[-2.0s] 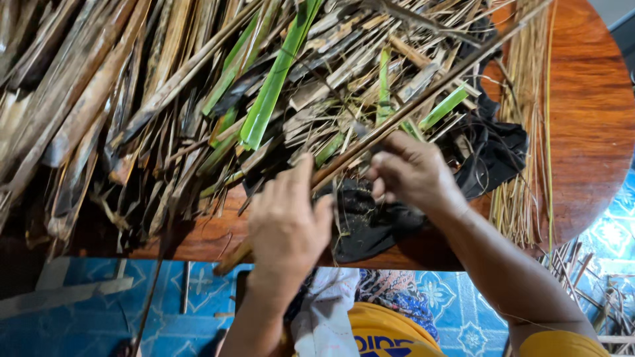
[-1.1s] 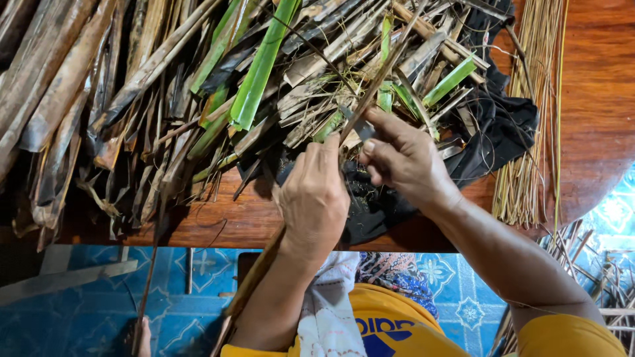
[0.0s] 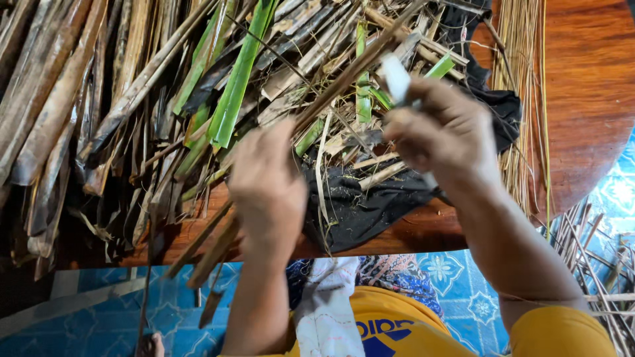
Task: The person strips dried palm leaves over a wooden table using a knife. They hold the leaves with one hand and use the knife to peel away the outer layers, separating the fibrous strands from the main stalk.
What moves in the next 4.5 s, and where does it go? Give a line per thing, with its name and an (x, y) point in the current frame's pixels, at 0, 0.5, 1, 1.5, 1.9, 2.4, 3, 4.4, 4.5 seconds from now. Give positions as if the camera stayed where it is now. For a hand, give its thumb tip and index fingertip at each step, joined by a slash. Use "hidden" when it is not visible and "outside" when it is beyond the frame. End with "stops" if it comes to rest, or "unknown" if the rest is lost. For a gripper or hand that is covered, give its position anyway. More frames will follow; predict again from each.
knife with black handle: (409, 114) (432, 143) (418, 162) (435, 159) (488, 109) (448, 145) (438, 147) (383, 174) (380, 174)
dried palm leaf with thin midrib: (317, 111) (325, 146) (325, 164) (327, 169) (223, 127) (312, 150) (359, 145) (333, 142) (333, 141)
tan strip of dried palm leaf: hidden hidden hidden hidden (322, 104) (334, 84) stops
left hand: (274, 146)/(288, 121) (302, 163)/(287, 139) (293, 183)/(293, 181) (292, 190)/(282, 188) (198, 180)/(201, 166) (303, 163)/(307, 152) (365, 183)/(350, 148) (316, 158)/(336, 155) (324, 166)/(339, 159)
right hand: (390, 121)/(390, 94) (389, 127)/(374, 96) (345, 154)/(332, 124) (359, 152)/(359, 146) (401, 58)/(396, 56) (422, 175)/(403, 121) (427, 99)/(407, 78) (361, 153)/(344, 144) (359, 156)/(337, 136)

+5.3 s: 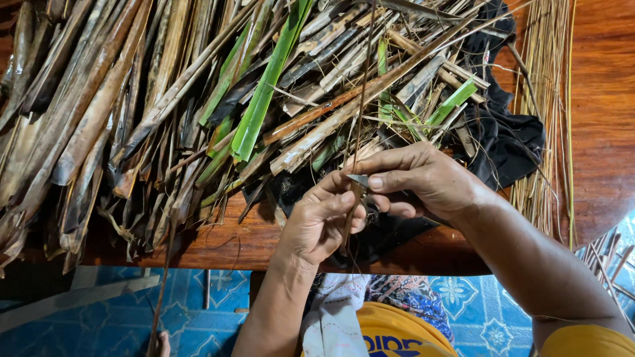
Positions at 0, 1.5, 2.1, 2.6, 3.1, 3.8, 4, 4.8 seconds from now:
knife with black handle: (399, 198) (422, 173) (392, 188) (389, 199) (397, 175) (414, 157) (416, 162) (402, 172)
left hand: (353, 193)/(354, 184) (345, 204)/(344, 200) (341, 189)/(345, 189) (332, 197)/(335, 195) (333, 198)/(339, 204) (330, 224)/(333, 220) (335, 214)/(346, 203) (335, 193)/(341, 186)
right hand: (371, 184)/(351, 171) (393, 138)/(371, 125) (362, 171)/(346, 168) (358, 188)/(334, 173) (366, 159)/(347, 158) (387, 128)/(369, 118) (390, 131)/(377, 118) (372, 151)/(358, 145)

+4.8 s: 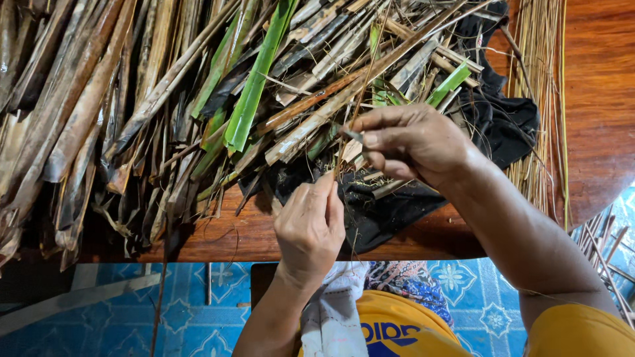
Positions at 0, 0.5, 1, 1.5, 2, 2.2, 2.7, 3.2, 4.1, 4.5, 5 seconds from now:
knife with black handle: (397, 159) (395, 169) (406, 145) (381, 186) (379, 166) (410, 142) (372, 176) (404, 124) (381, 165) (397, 158) (382, 178)
dried palm leaf with thin midrib: (345, 134) (336, 142) (345, 147) (321, 148) (329, 138) (334, 148) (325, 144) (327, 143) (326, 148) (335, 156) (340, 141)
left hand: (331, 182)/(336, 175) (327, 185)/(337, 184) (332, 201)/(342, 202) (313, 195)/(319, 188) (320, 199)/(323, 195) (318, 208)/(322, 203) (313, 196)/(321, 199) (310, 206)/(318, 210) (312, 204)/(318, 200) (314, 211)/(321, 210) (324, 196)/(326, 182)
right hand: (367, 138)/(353, 133) (355, 153)/(333, 139) (373, 119)/(356, 118) (346, 172)/(321, 158) (349, 151)/(332, 140) (368, 104)/(345, 92) (340, 160)/(321, 157) (367, 87)/(354, 75) (349, 152)/(325, 141) (358, 128)/(339, 128) (346, 155)/(342, 153)

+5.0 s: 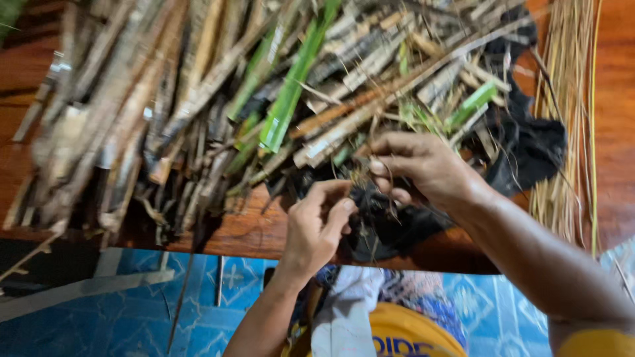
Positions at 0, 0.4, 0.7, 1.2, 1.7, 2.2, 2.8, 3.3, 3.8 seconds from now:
knife with black handle: (407, 186) (414, 187) (415, 189) (422, 180) (424, 185) (441, 183) (473, 188) (456, 176) (429, 167)
dried palm leaf with thin midrib: (367, 149) (368, 152) (369, 157) (365, 155) (359, 159) (359, 158) (364, 151) (365, 137) (373, 115)
left hand: (348, 201)/(350, 188) (350, 191)/(353, 186) (350, 192)/(354, 188) (351, 192)/(353, 187) (342, 190)/(345, 187) (340, 189)/(341, 186) (340, 190)/(343, 184) (341, 180)/(346, 175) (352, 158)/(355, 151)
right hand: (372, 162)/(368, 160) (382, 163)/(376, 164) (381, 167)/(375, 165) (380, 162)/(372, 157) (373, 163)/(363, 152) (374, 153)/(366, 146) (395, 166)/(380, 155) (398, 158)/(366, 142) (391, 143)/(368, 132)

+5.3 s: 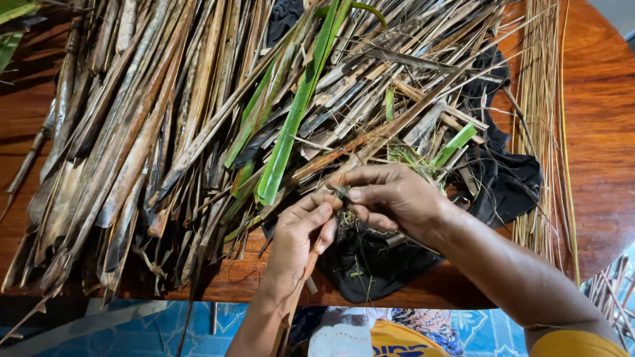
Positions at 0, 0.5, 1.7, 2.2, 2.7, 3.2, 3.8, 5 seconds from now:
knife with black handle: (383, 215) (443, 173) (378, 210) (386, 200) (377, 226) (422, 183) (427, 183) (433, 187)
dried palm leaf with thin midrib: (342, 180) (374, 160) (331, 188) (336, 176) (334, 182) (358, 188) (363, 195) (368, 185)
left hand: (329, 205)/(338, 201) (336, 222)/(346, 225) (313, 229)/(323, 226) (315, 231)/(327, 228) (316, 231)/(321, 224) (326, 247)/(335, 245) (331, 257)/(341, 256) (343, 229)/(353, 230)
right hand: (351, 196)/(333, 189) (428, 110)/(403, 98) (348, 195)/(324, 184) (355, 174)/(335, 174) (346, 215)/(324, 206) (396, 147)/(382, 138) (400, 150)/(383, 145) (410, 138)/(393, 124)

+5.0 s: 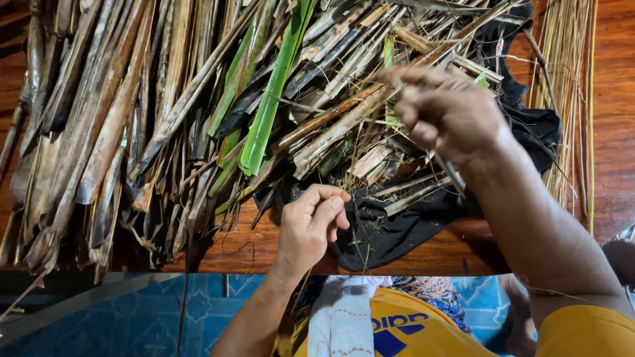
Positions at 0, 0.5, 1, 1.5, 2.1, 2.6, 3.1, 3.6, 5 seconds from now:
knife with black handle: (435, 149) (374, 192) (450, 143) (370, 199) (389, 192) (419, 159) (386, 182) (384, 184) (373, 203)
dried palm leaf with thin midrib: (363, 149) (327, 154) (370, 153) (325, 163) (326, 173) (345, 173) (339, 142) (338, 145) (328, 170)
left hand: (336, 198)/(348, 199) (317, 182)/(325, 190) (339, 212)/(345, 218) (317, 190)/(327, 193) (317, 203)/(328, 205) (324, 221)/(335, 226) (335, 176)/(345, 172) (329, 180)/(337, 181) (325, 198)/(324, 193)
right hand: (410, 92)/(390, 77) (340, 176)/(322, 168) (422, 82)/(400, 70) (337, 182)/(324, 173) (354, 164)/(330, 152) (388, 114)/(370, 106) (355, 157)/(336, 147) (351, 159)/(333, 150) (341, 190)/(322, 183)

